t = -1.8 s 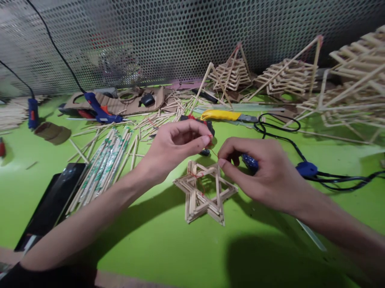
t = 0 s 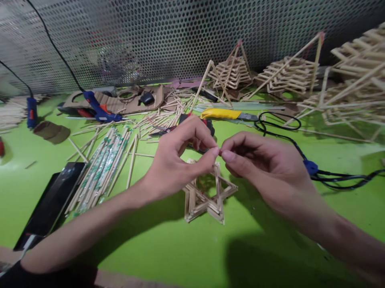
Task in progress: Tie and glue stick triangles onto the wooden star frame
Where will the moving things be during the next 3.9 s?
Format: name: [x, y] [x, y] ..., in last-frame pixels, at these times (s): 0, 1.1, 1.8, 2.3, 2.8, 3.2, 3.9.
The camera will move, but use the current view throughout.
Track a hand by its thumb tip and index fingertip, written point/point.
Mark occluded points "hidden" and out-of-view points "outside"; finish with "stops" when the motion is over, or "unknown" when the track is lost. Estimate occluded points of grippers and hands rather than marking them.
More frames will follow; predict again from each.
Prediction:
short piece of red thread: [220, 152] [224, 179] [220, 180] stops
left hand: [227, 156]/[214, 153] [213, 175]/[212, 180] [207, 176]/[204, 185] [207, 173]/[202, 185] [207, 174]/[199, 185] [209, 178]/[203, 188] [211, 179]/[209, 193]
right hand: [208, 158]/[223, 160] [243, 194]/[235, 189] unknown

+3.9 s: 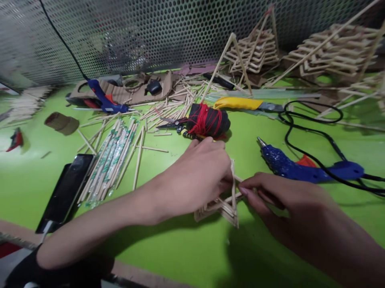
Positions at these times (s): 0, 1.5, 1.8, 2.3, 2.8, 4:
short piece of red thread: [236, 182] [240, 179] [240, 178] [254, 175] [240, 190] [238, 178]
left hand: [227, 179]/[224, 194] [237, 190]/[227, 187] [234, 187]/[236, 188] [237, 192]/[239, 190] [239, 188]/[243, 190] [231, 176]/[238, 183]
right hand: [246, 191]/[241, 195] [248, 182]/[244, 182] [247, 178]/[244, 179] [274, 167]/[275, 172] [244, 190]/[243, 190] [243, 182]/[240, 185]

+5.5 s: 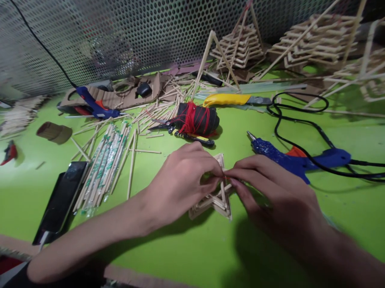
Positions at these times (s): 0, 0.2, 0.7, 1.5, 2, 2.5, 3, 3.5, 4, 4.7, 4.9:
left hand: [219, 180]/[222, 180] [219, 177]/[221, 172] [215, 176]/[217, 177] [216, 177]/[219, 179] [214, 175]/[221, 179] [217, 176]/[222, 181] [211, 184]/[216, 189] [207, 180]/[215, 187] [214, 172]/[218, 181] [217, 176]/[221, 182] [219, 175]/[221, 182]
right hand: [235, 178]/[225, 173] [234, 180]/[225, 174] [229, 178]/[225, 176] [229, 179]/[226, 179] [229, 180]/[223, 176] [229, 179]/[224, 178] [228, 181]/[225, 178] [228, 181]/[225, 177] [231, 177]/[227, 171] [231, 184]/[228, 180] [232, 181]/[232, 180]

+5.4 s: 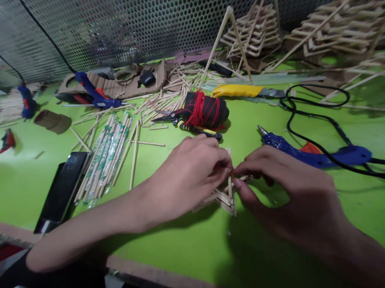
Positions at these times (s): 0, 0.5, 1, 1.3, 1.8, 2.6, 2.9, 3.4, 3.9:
short piece of red thread: [232, 173] [230, 170] [228, 170] [229, 174] [229, 176] [224, 176] stops
left hand: [224, 169]/[231, 175] [219, 167]/[226, 176] [212, 175]/[214, 179] [213, 174]/[219, 179] [216, 174]/[225, 181] [210, 173]/[211, 181] [203, 172]/[212, 181] [185, 165]/[192, 170] [175, 165]/[181, 163]
right hand: [240, 179]/[235, 175] [237, 173]/[231, 174] [232, 172]/[232, 177] [235, 173]/[233, 179] [236, 176]/[232, 181] [231, 178]/[226, 184] [230, 176]/[224, 182] [230, 177]/[228, 184] [271, 172]/[263, 168]

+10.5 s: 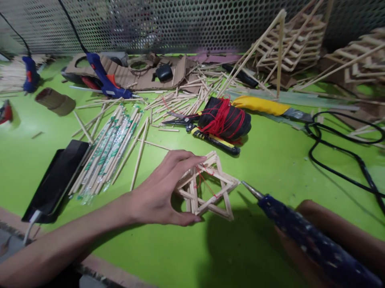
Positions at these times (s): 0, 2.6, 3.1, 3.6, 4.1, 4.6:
wooden stick star frame: [205, 187] [206, 208] [207, 211] [207, 211] [203, 215] [205, 211]
left hand: [198, 222]/[209, 158] [190, 181]/[189, 190] [201, 192]/[196, 191] [203, 199]/[196, 198] [208, 207]/[201, 203] [209, 224]/[211, 206]

